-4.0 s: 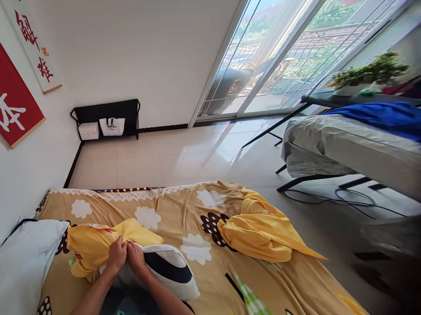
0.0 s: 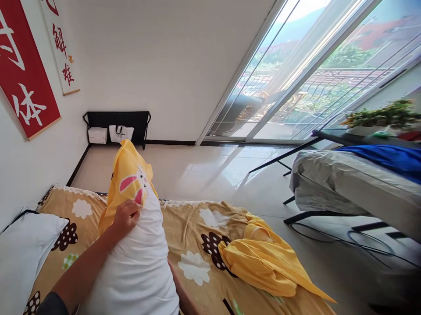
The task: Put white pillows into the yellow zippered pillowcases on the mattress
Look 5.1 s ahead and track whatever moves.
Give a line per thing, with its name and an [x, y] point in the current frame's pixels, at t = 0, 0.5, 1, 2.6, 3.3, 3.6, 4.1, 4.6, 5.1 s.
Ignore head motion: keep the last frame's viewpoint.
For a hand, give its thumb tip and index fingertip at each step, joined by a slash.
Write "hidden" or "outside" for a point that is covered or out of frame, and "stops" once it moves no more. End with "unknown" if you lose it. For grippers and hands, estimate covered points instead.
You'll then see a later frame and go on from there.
white pillow with navy stripe: [138, 258] [132, 263] [135, 271] [122, 262] [117, 287] [119, 296] [122, 305] [123, 307] [126, 309]
yellow bunny-print pillowcase: [126, 182] [138, 176] [143, 184] [104, 231] [109, 235] [105, 242] [111, 247] [113, 252] [115, 258]
left hand: [138, 208]/[145, 212] [157, 219]/[170, 220] [144, 230]/[151, 231] [80, 247]/[75, 239] [102, 256]/[101, 252] [107, 267]/[106, 267] [102, 257]/[106, 256] [105, 281]/[107, 278] [105, 289]/[107, 288]

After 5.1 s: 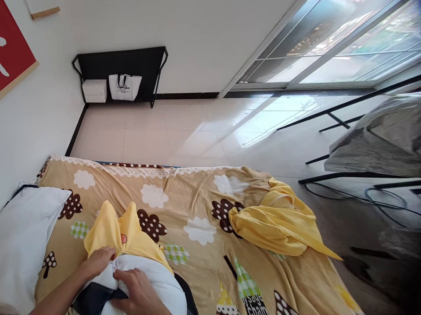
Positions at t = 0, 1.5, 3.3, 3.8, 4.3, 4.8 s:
white pillow with navy stripe: [135, 287] [131, 286] [126, 285] [125, 281] [130, 279] [123, 274]
yellow bunny-print pillowcase: [120, 233] [119, 229] [124, 227] [123, 225] [122, 223] [120, 219]
left hand: [112, 263]/[114, 261] [113, 255]/[113, 250] [117, 238]/[119, 235] [123, 236]/[122, 232] [126, 233]/[124, 236] [119, 227]/[119, 223]
right hand: [112, 305]/[112, 278] [115, 286]/[115, 264] [142, 267]/[138, 268] [132, 253]/[132, 249] [151, 263]/[150, 250] [125, 252]/[123, 240]

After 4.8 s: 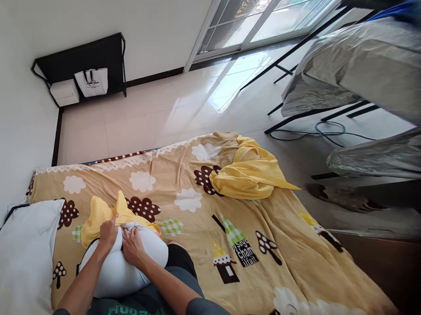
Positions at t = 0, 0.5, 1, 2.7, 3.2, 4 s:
white pillow with navy stripe: [125, 264] [128, 259] [113, 255] [108, 231] [117, 236] [136, 221]
yellow bunny-print pillowcase: [113, 215] [114, 214] [115, 210] [114, 190] [113, 189] [129, 180]
left hand: [114, 223]/[114, 219] [123, 225]/[126, 225] [109, 218]/[110, 217] [101, 203]/[105, 201] [113, 210]/[116, 206] [113, 213]/[113, 208]
right hand: [123, 244]/[120, 234] [145, 254]/[147, 231] [118, 237]/[116, 222] unknown

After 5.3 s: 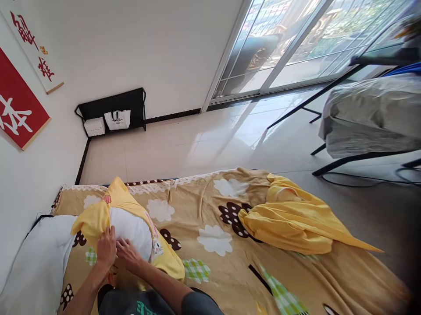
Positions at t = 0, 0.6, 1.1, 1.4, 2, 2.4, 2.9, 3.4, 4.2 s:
white pillow with navy stripe: [130, 234] [138, 249] [120, 235] [131, 253] [132, 247] [131, 241] [136, 232] [144, 228] [147, 233]
yellow bunny-print pillowcase: [118, 210] [116, 225] [132, 229] [132, 242] [134, 245] [136, 244] [142, 237] [151, 217] [155, 226]
left hand: [106, 238]/[112, 229] [118, 267]/[128, 266] [89, 244]/[96, 244] [102, 265]/[108, 268] [116, 260]/[117, 268] unknown
right hand: [116, 256]/[110, 249] [157, 233]/[156, 225] [148, 223]/[143, 216] [163, 231]/[160, 234] [157, 263]/[149, 252] [162, 243]/[164, 241] [170, 230]/[172, 235] unknown

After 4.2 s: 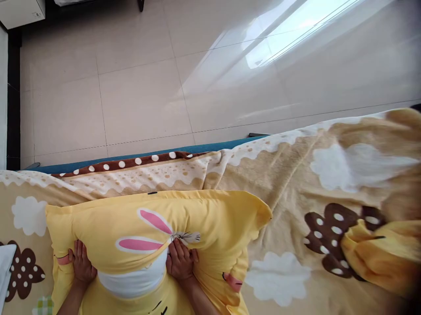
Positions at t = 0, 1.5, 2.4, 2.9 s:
white pillow with navy stripe: [135, 278] [133, 277] outside outside
yellow bunny-print pillowcase: [150, 254] [143, 253] outside outside
left hand: [92, 258]/[83, 246] [89, 258]/[80, 246] outside outside
right hand: [169, 253]/[164, 241] [168, 252]/[162, 238] outside outside

